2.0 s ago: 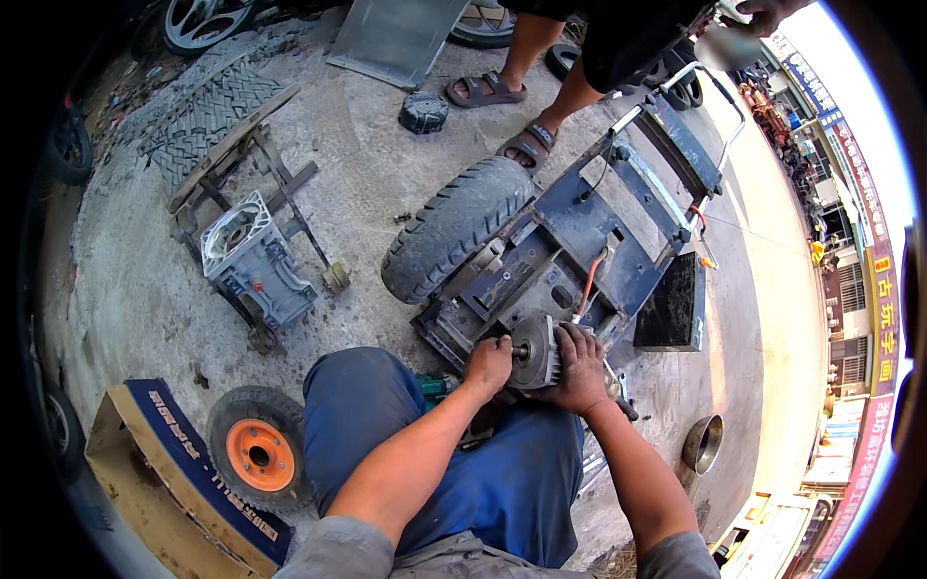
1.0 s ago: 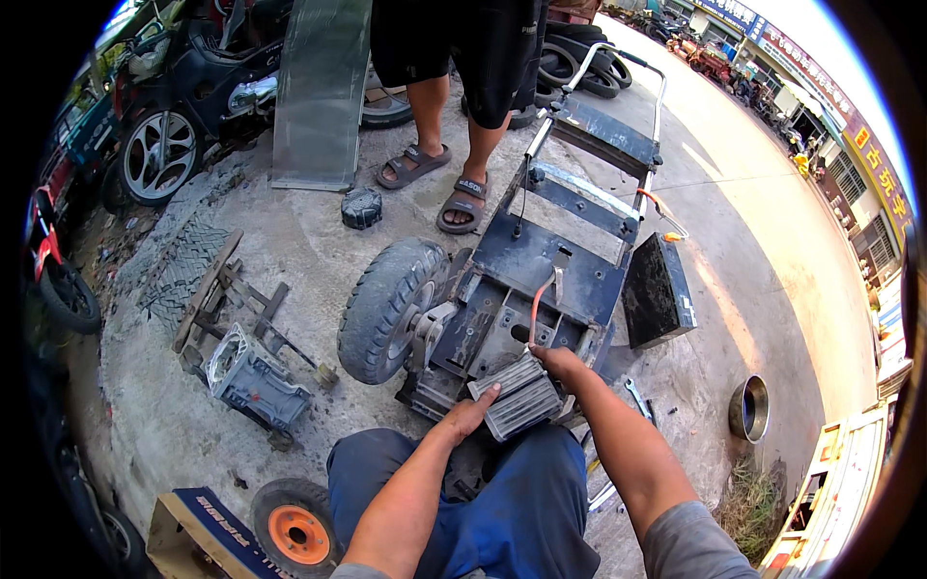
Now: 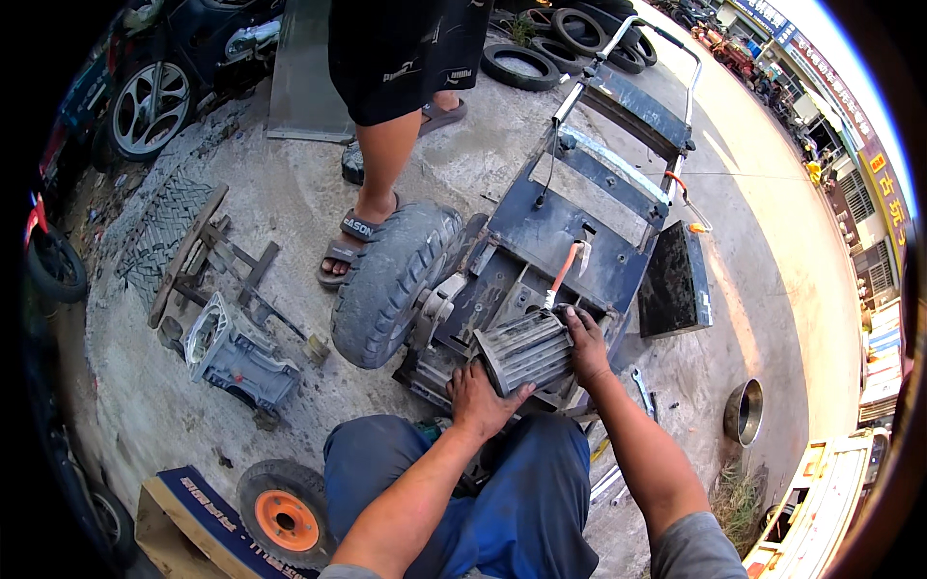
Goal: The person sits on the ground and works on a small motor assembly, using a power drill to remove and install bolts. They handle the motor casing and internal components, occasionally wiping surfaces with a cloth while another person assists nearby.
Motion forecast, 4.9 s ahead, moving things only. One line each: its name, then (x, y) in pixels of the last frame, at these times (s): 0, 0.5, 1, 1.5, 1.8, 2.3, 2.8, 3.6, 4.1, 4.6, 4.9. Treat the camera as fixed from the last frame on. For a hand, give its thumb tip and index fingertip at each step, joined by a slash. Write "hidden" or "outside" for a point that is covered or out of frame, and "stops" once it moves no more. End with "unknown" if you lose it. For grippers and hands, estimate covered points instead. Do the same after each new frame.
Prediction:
ribbed silver electric motor: (524, 353) (536, 353) (534, 354) (541, 357) (524, 367) (539, 379) stops
left hand: (530, 390)/(483, 365) (538, 388)/(491, 363) (538, 391)/(489, 365) (540, 393)/(490, 363) (538, 400)/(488, 360) (570, 422)/(527, 375) (577, 422)/(541, 378) (564, 426)/(526, 382) (567, 427)/(524, 385) (566, 430)/(530, 383) (571, 428)/(539, 382)
right hand: (569, 311)/(560, 311) (579, 314)/(570, 311) (568, 308)/(565, 312) (559, 298)/(556, 308) (548, 319)/(550, 332) (554, 330)/(559, 345) (556, 329)/(555, 346) stops

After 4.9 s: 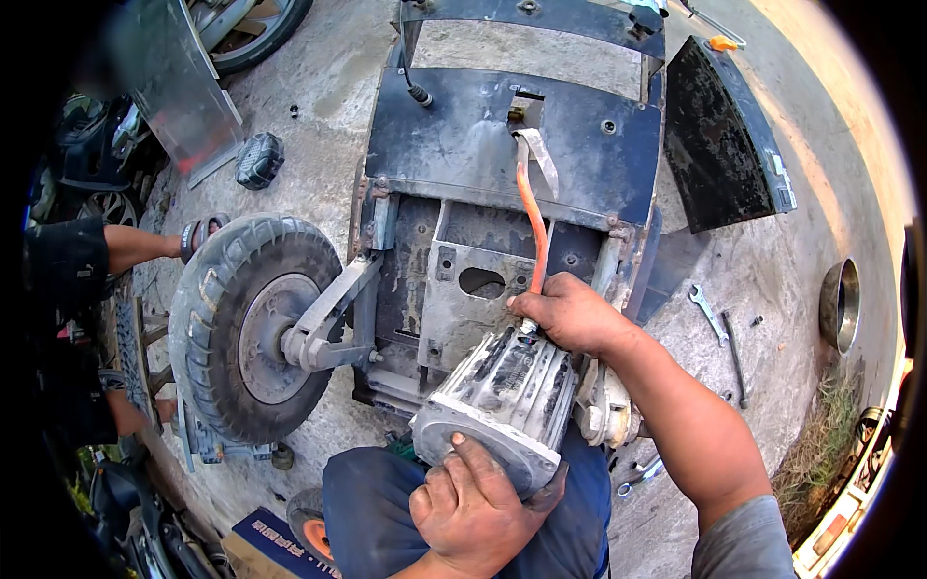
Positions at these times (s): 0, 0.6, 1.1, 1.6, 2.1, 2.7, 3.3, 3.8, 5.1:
ribbed silver electric motor: (500, 404) (502, 403) (514, 403) (518, 419) (491, 441) (483, 451) (432, 443) (436, 405) (428, 410)
left hand: (552, 467)/(461, 432) (555, 467)/(469, 431) (560, 461)/(474, 427) (554, 456)/(461, 432) (517, 439)/(449, 416) (496, 409)/(419, 363) (437, 380)/(401, 351) (422, 351)/(413, 331) (411, 378)/(410, 367)
right hand: (508, 300)/(529, 325) (511, 301)/(532, 324) (515, 303)/(532, 319) (511, 284)/(534, 300) (518, 279)/(539, 280) (732, 308)/(781, 266) (683, 372)/(710, 339) (575, 367)/(617, 318) (615, 356)/(642, 303)

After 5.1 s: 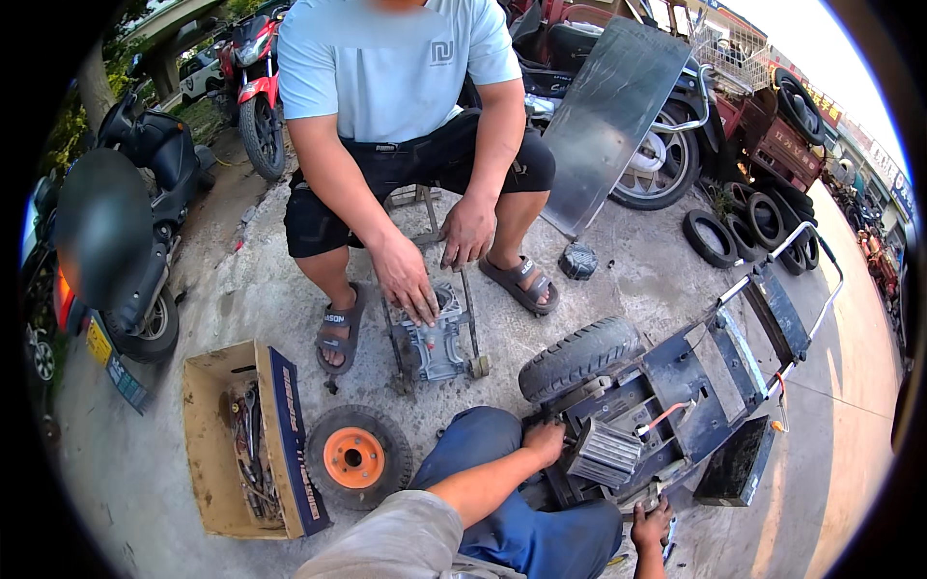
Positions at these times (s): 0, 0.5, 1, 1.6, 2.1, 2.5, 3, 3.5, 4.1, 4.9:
grey gearbox with roller arms: (436, 337) (436, 337) (445, 331) (447, 345) (452, 375) (453, 380) (453, 376) stops
left hand: (557, 437)/(558, 433) (413, 343)/(415, 353) (430, 309)/(423, 317) (438, 358)/(431, 352) (448, 401)/(437, 391) (436, 386)/(435, 377) (433, 386)/(438, 384) (434, 385)/(439, 383) (431, 383)/(434, 380) (429, 371)/(432, 370)
right hand: (637, 508)/(665, 496) (640, 510)/(667, 499) (648, 506)/(677, 499) (512, 420)/(522, 408) (459, 417)/(467, 407) (462, 435)/(470, 421) (459, 431)/(455, 423) (452, 426)/(453, 424) (474, 431)/(470, 420) (475, 421)/(465, 409)

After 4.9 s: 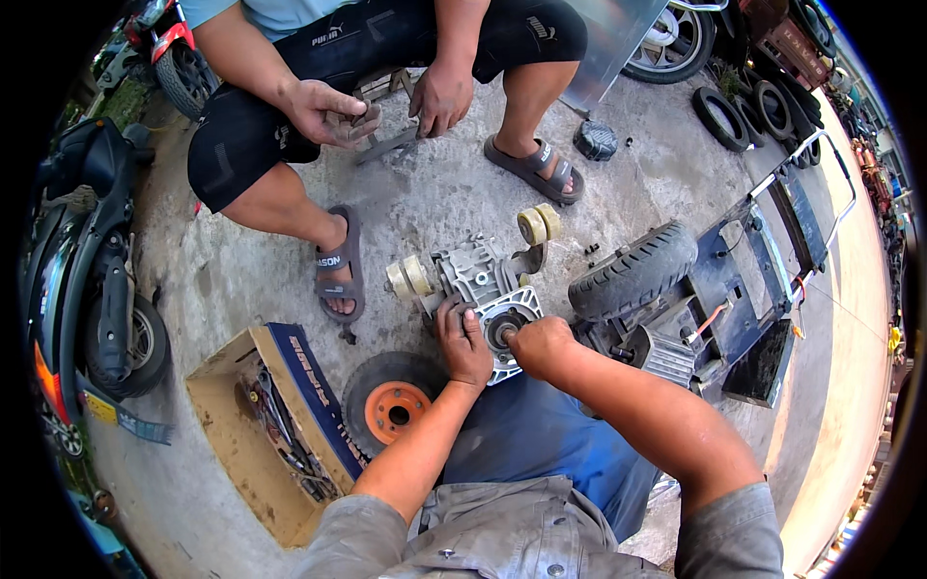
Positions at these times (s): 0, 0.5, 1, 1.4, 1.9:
grey gearbox with roller arms: (488, 300) (489, 297) (488, 294) (484, 287) (500, 281)
left hand: (468, 310)/(468, 305) (466, 310)/(467, 304) (464, 303)/(463, 299) (459, 293)/(458, 288) (455, 281)/(446, 279)
right hand: (528, 353)/(511, 338) (502, 360)/(495, 348) (497, 354)/(494, 348) (520, 346)/(501, 316) (476, 339)/(487, 324)

